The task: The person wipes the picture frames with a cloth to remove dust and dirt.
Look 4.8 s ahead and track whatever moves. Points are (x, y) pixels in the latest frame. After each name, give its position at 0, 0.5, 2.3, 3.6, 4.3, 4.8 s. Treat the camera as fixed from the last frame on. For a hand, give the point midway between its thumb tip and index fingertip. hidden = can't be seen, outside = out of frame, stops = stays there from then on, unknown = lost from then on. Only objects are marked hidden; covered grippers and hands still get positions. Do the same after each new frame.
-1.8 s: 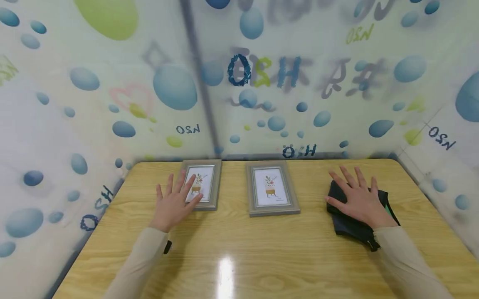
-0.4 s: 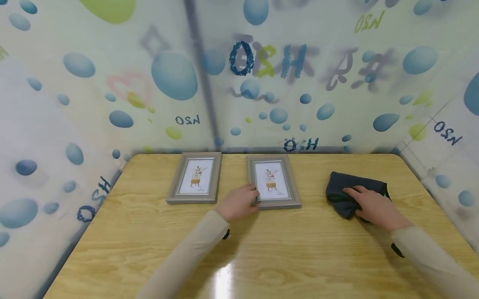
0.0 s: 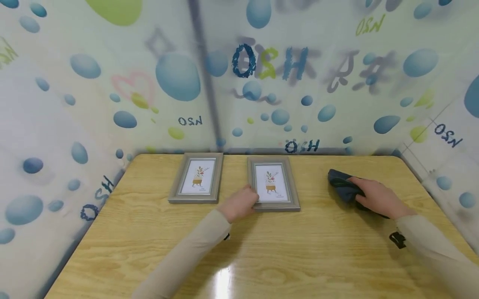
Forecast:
gray picture frame: (272, 183) (272, 193) stops
dark gray and green cloth: (355, 192) (315, 168) (288, 165) (267, 172) (268, 173) (289, 171)
left hand: (249, 208) (248, 220) stops
right hand: (348, 189) (314, 163) (279, 166) (255, 176) (259, 179) (287, 176)

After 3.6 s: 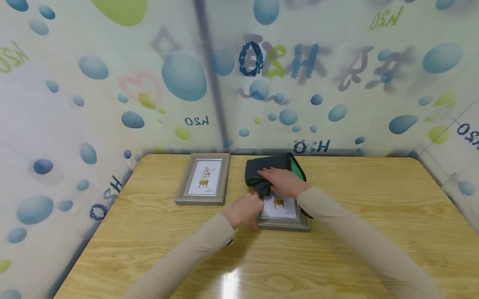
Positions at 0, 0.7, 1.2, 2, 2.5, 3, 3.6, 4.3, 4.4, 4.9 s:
dark gray and green cloth: (274, 174) (276, 175) (297, 173) (302, 202) (298, 180) (302, 205) (300, 180) (307, 204) (313, 211) (306, 176)
right hand: (262, 178) (265, 181) (295, 178) (303, 207) (297, 187) (303, 210) (296, 186) (306, 209) (308, 206) (298, 169)

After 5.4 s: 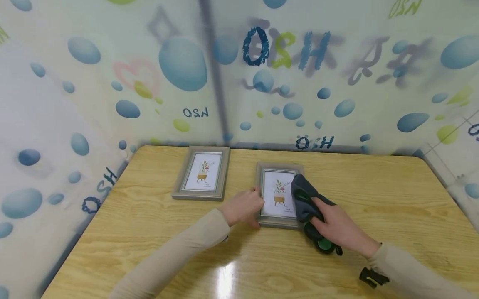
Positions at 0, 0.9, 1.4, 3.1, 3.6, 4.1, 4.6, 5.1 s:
dark gray and green cloth: (313, 212) (306, 187) (303, 180) (301, 182) (285, 182) (293, 191) (302, 192) (288, 197)
right hand: (305, 204) (299, 191) (294, 186) (286, 188) (273, 191) (277, 200) (288, 205) (272, 208)

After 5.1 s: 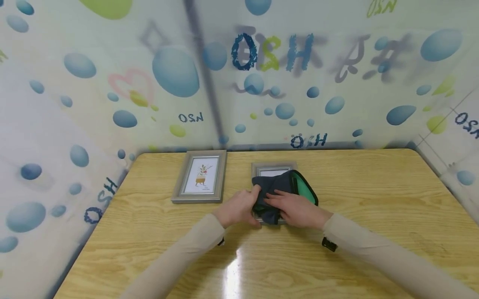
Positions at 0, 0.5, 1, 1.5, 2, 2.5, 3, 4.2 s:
dark gray and green cloth: (284, 194) (305, 196) (292, 203) (294, 205) (302, 207) (282, 212) (301, 210) (297, 222)
left hand: (257, 212) (256, 212) (257, 212) (253, 210) (252, 211) (251, 206) (251, 206) (252, 194)
right hand: (268, 206) (292, 212) (283, 216) (283, 216) (291, 219) (268, 223) (293, 220) (290, 237)

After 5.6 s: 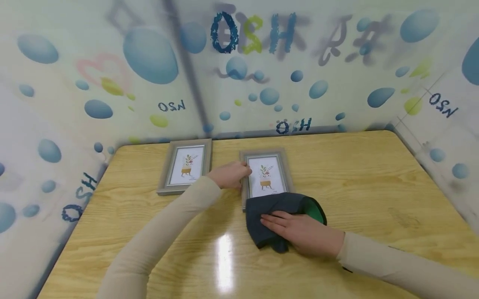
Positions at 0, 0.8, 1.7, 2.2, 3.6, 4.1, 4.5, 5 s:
gray picture frame: (266, 179) (267, 176) (265, 177) (266, 178) (280, 190) stops
dark gray and green cloth: (284, 219) (285, 218) (316, 202) (288, 184) (273, 183) (276, 169) (277, 172) (273, 158)
left hand: (240, 184) (240, 183) (240, 182) (245, 207) stops
right hand: (271, 229) (269, 225) (316, 206) (292, 184) (262, 191) (263, 178) (265, 180) (256, 163)

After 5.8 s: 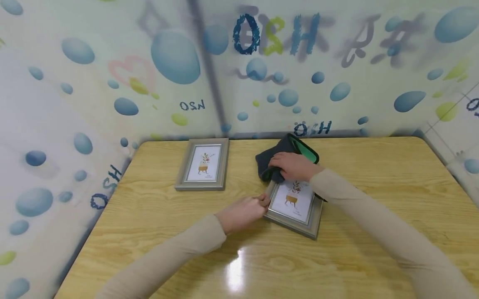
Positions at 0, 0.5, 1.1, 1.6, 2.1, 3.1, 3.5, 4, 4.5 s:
gray picture frame: (295, 197) (294, 195) (295, 192) (292, 185) stops
dark gray and green cloth: (286, 160) (281, 162) (275, 174) (291, 173) (285, 192) (278, 210) (281, 188) (276, 190) (274, 208)
left hand: (257, 212) (260, 211) (260, 215) (253, 179) (270, 162) (270, 167) stops
right hand: (269, 170) (267, 173) (265, 184) (284, 177) (272, 202) (266, 221) (268, 197) (261, 201) (256, 224)

